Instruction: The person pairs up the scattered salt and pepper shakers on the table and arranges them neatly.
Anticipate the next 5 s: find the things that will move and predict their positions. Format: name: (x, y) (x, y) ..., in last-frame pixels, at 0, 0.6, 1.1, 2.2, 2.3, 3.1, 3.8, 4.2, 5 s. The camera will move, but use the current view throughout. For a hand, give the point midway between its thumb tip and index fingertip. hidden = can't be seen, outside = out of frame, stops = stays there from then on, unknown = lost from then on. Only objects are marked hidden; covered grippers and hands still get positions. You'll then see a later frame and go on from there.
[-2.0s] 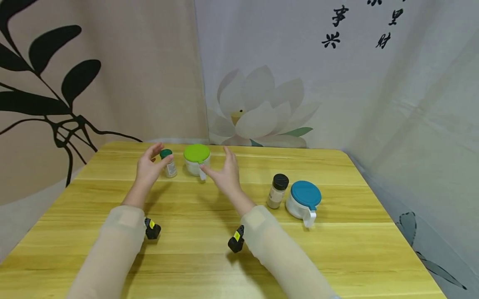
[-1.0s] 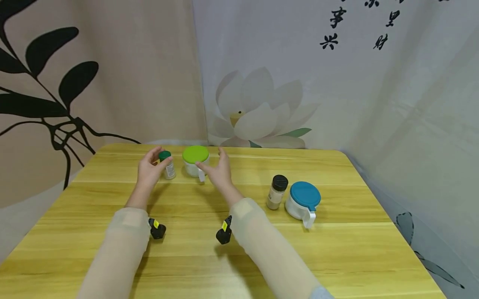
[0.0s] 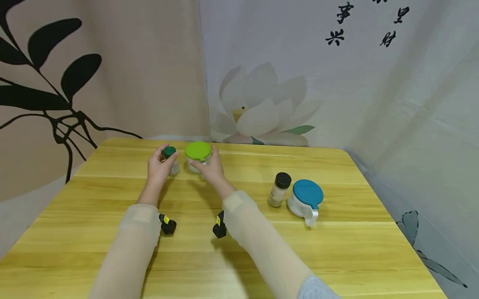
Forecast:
seasoning jar with lime green lid: (198, 157) (198, 157) (197, 157) (198, 158) (198, 158) (199, 160) (201, 160) (202, 161) (206, 163)

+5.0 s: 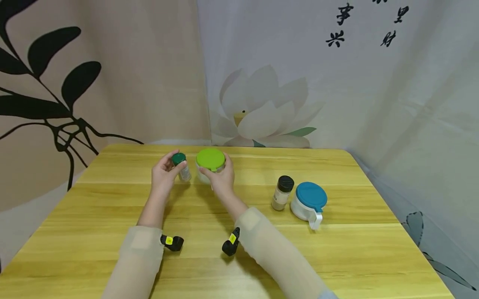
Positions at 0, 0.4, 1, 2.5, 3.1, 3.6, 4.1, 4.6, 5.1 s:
small shaker with dark green cap: (182, 167) (185, 168) (188, 170) (195, 178) (197, 182) (196, 183) (197, 185) stops
seasoning jar with lime green lid: (210, 166) (211, 168) (215, 172) (226, 181) (229, 185) (229, 189) (229, 191) (229, 193) (227, 195)
left hand: (179, 155) (182, 157) (184, 158) (194, 166) (195, 171) (195, 172) stops
right hand: (206, 159) (205, 161) (209, 164) (222, 174) (224, 178) (225, 182) unknown

